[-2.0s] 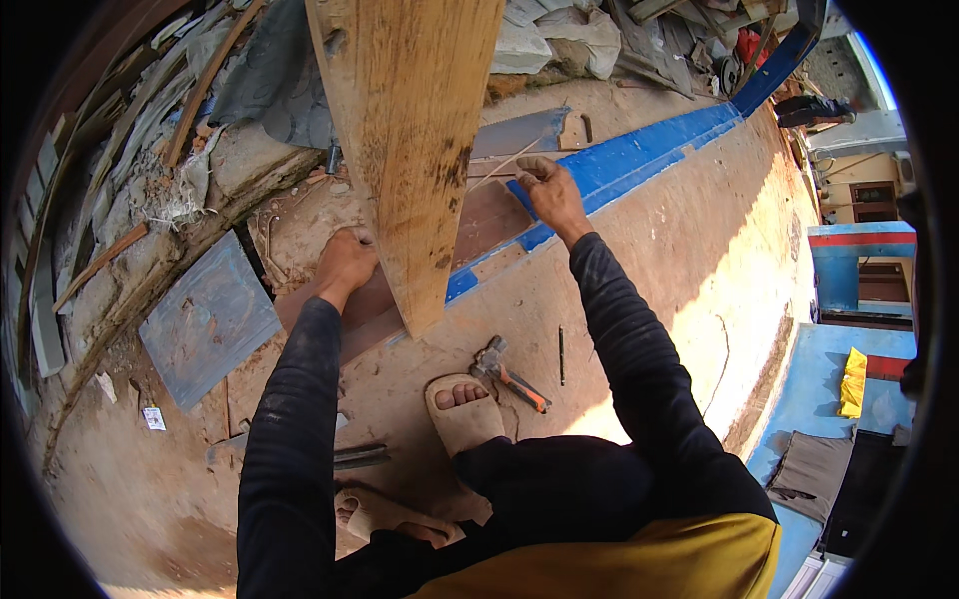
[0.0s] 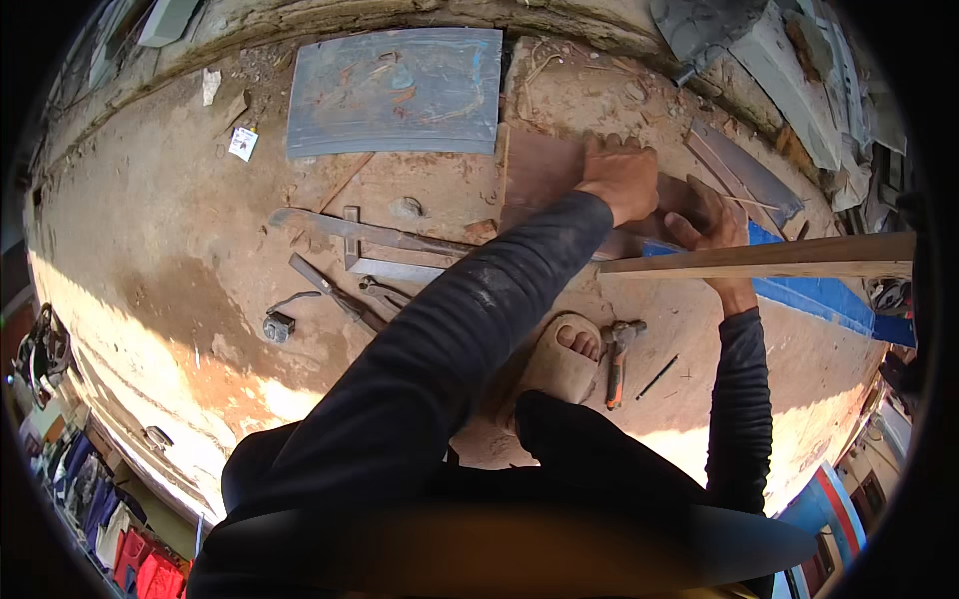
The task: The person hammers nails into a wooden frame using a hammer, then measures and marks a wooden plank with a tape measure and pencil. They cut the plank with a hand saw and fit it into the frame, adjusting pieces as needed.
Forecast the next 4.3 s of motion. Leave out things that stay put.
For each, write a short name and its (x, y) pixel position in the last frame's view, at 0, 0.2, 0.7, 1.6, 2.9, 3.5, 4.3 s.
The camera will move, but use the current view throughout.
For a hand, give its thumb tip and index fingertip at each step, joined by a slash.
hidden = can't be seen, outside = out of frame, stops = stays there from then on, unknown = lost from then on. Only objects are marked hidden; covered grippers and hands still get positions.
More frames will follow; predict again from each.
reddish-brown wooden plank: (629, 202) (626, 195) (629, 198) (616, 207) (542, 138) (199, 514) outside
black pencil: (656, 377) (656, 377) (654, 371) (708, 196) (798, 344) hidden hidden
left hand: (641, 197)/(628, 164) (656, 191)/(649, 159) (637, 190)/(610, 153) (640, 197)/(622, 165) (491, 116)/(435, 118) (158, 559)/(160, 546) outside
right hand: (664, 226)/(684, 181) (704, 251)/(714, 224) (647, 381)/(647, 394) (719, 208)/(716, 193) (816, 338)/(801, 317) unknown

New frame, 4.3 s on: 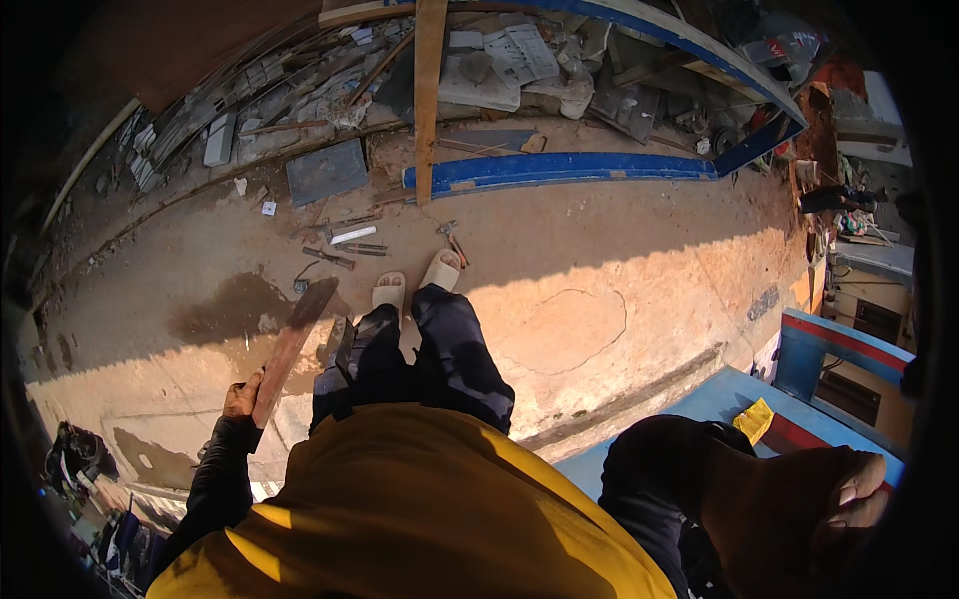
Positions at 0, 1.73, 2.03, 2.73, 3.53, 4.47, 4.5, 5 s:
reddish-brown wooden plank: (291, 347) (563, 159) (553, 164) (558, 292) (550, 281) (711, 86) (716, 92) (774, 134)
hand saw with wooden handle: (498, 141) (498, 141) (498, 141) (503, 142) (557, 144) (737, 240) (736, 252) (677, 326)
left hand: (260, 372)/(268, 387) (539, 155)/(513, 178) (542, 167)/(522, 193) (566, 315)/(577, 335) (566, 315)/(580, 330) (702, 75)/(689, 80) (709, 82)/(695, 86) (775, 146)/(761, 126)

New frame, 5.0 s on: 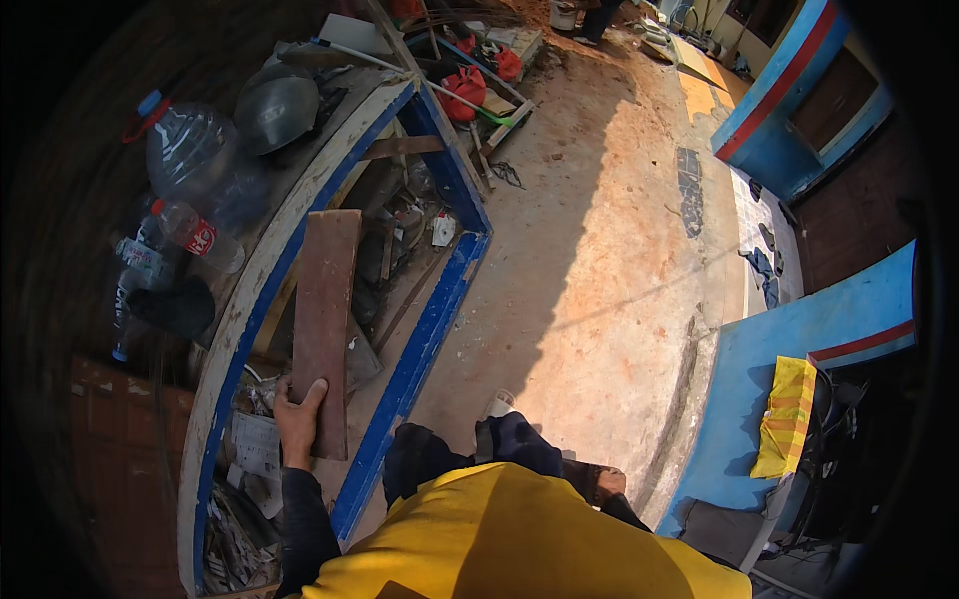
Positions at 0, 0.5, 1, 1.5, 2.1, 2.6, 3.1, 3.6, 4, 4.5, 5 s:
reddish-brown wooden plank: (324, 329) (361, 114) (389, 83) (382, 98) (381, 92) (399, 82) (375, 67) (400, 84) stops
hand saw with wooden handle: (581, 475) (601, 371) (615, 285) (622, 200) (533, 66) (508, 32) (511, 23) (515, 39) (482, 71) stops
left hand: (322, 383)/(300, 374) (326, 136)/(306, 140) (358, 89)/(343, 100) (350, 105)/(339, 115) (388, 103)/(353, 105) (411, 94)/(375, 87) (381, 79)/(351, 91) (412, 97)/(377, 92) (413, 91)/(378, 96) (410, 83)/(373, 96) unknown
right hand: (596, 482)/(598, 481) (620, 380)/(618, 382) (615, 339)/(615, 342) (637, 200)/(635, 202) (601, 83)/(592, 90) (580, 54)/(570, 63) (578, 45)/(589, 64) (573, 59)/(566, 65) (531, 78)/(528, 73) stops

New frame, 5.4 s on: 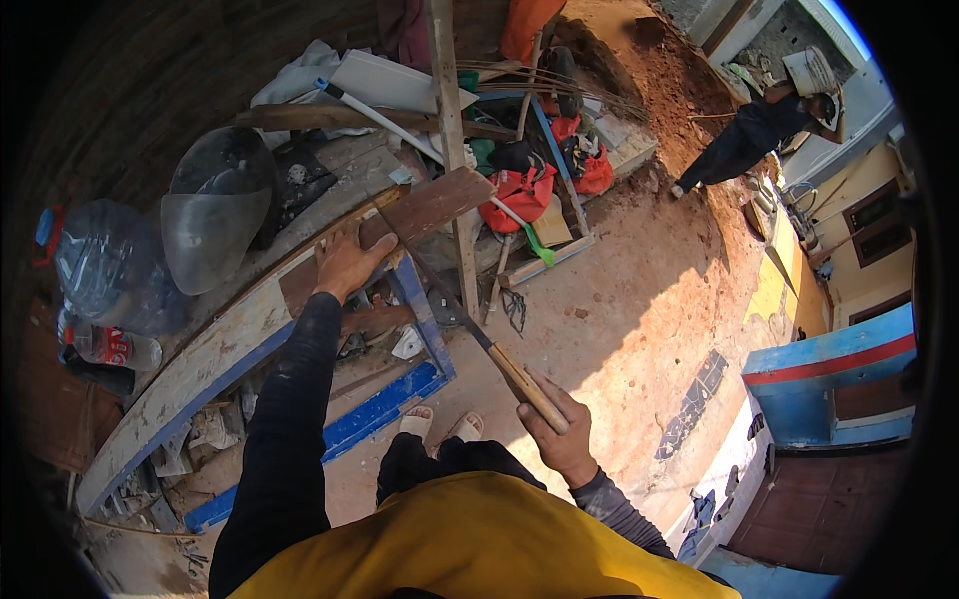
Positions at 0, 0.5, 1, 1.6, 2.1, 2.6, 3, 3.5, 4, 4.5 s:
reddish-brown wooden plank: (393, 229) (400, 223) (402, 220) (405, 223) (409, 218) (415, 220) (403, 231) stops
hand saw with wooden handle: (479, 335) (463, 334) (454, 329) (440, 282) (430, 267) (426, 272) (449, 314) (443, 283) (429, 262) (419, 248)
left hand: (394, 243)/(353, 222) (385, 241)/(348, 219) (386, 241)/(350, 219) (392, 262)/(365, 214) (388, 259)/(366, 209) (396, 263)/(375, 209) (408, 270)/(377, 215) stops
right hand: (517, 409)/(526, 371) (498, 408)/(508, 367) (480, 409)/(492, 366) (446, 345)/(460, 296) (440, 343)/(452, 298) (444, 343)/(462, 305) (484, 407)/(502, 368) (486, 368)/(496, 336) (471, 339)/(479, 306) (456, 321)/(467, 288)

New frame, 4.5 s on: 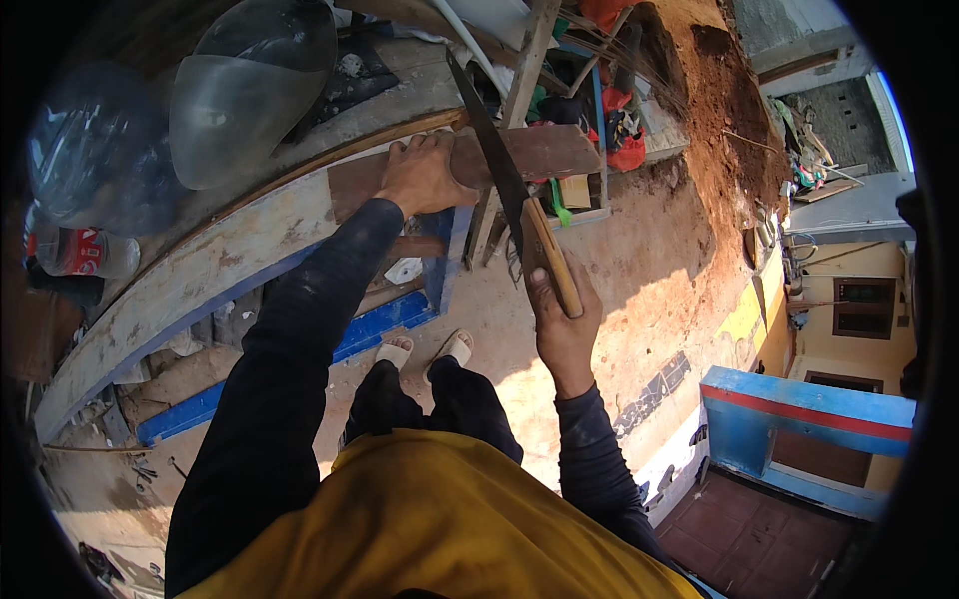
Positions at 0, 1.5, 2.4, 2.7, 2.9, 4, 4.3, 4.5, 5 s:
hand saw with wooden handle: (514, 195) (529, 274) (519, 202) (531, 237) (515, 204) (534, 259) (505, 175) (540, 280) (532, 262)
right hand: (539, 286)/(554, 252) (545, 373)/(563, 335) (546, 277)/(549, 261) (554, 308)/(566, 276) (543, 281)/(551, 256) (563, 376)/(581, 328) (523, 239)/(534, 213) (559, 382)/(581, 332) (563, 368)/(579, 320)

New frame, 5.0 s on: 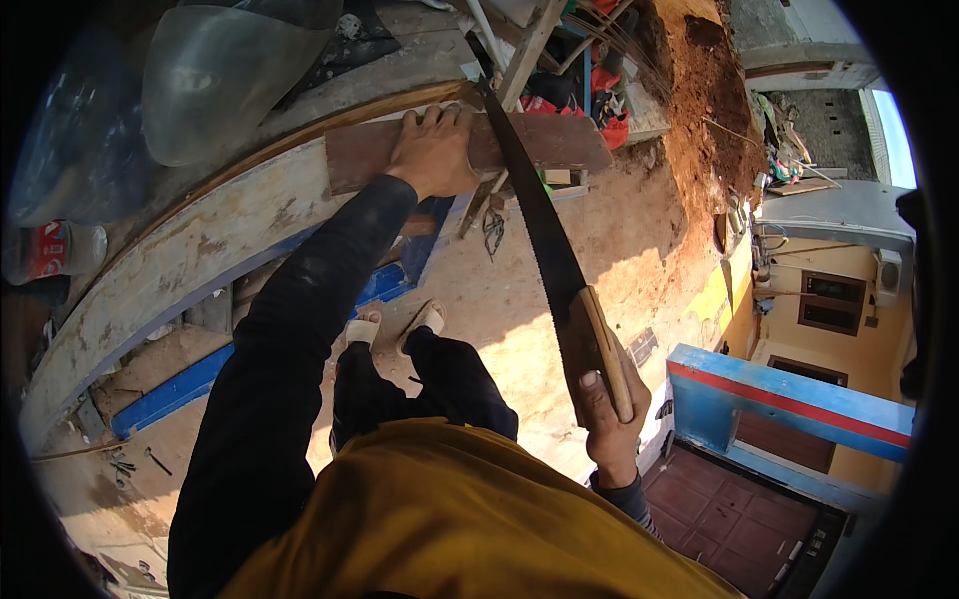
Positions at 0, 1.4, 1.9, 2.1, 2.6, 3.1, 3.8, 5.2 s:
reddish-brown wooden plank: (472, 145) (476, 142) (492, 147) (500, 149) (489, 141) (491, 143) (489, 140) (501, 120)
hand saw with wooden handle: (556, 258) (549, 286) (544, 151) (538, 167) (530, 123) (534, 133) (539, 203) (537, 195)
right hand: (587, 366)/(598, 317) (557, 388)/(581, 341) (532, 209)/(561, 173) (525, 239)/(554, 196) (525, 202)/(548, 164) (549, 210)/(562, 176) (548, 296)/(570, 256) (532, 267)/(554, 224)

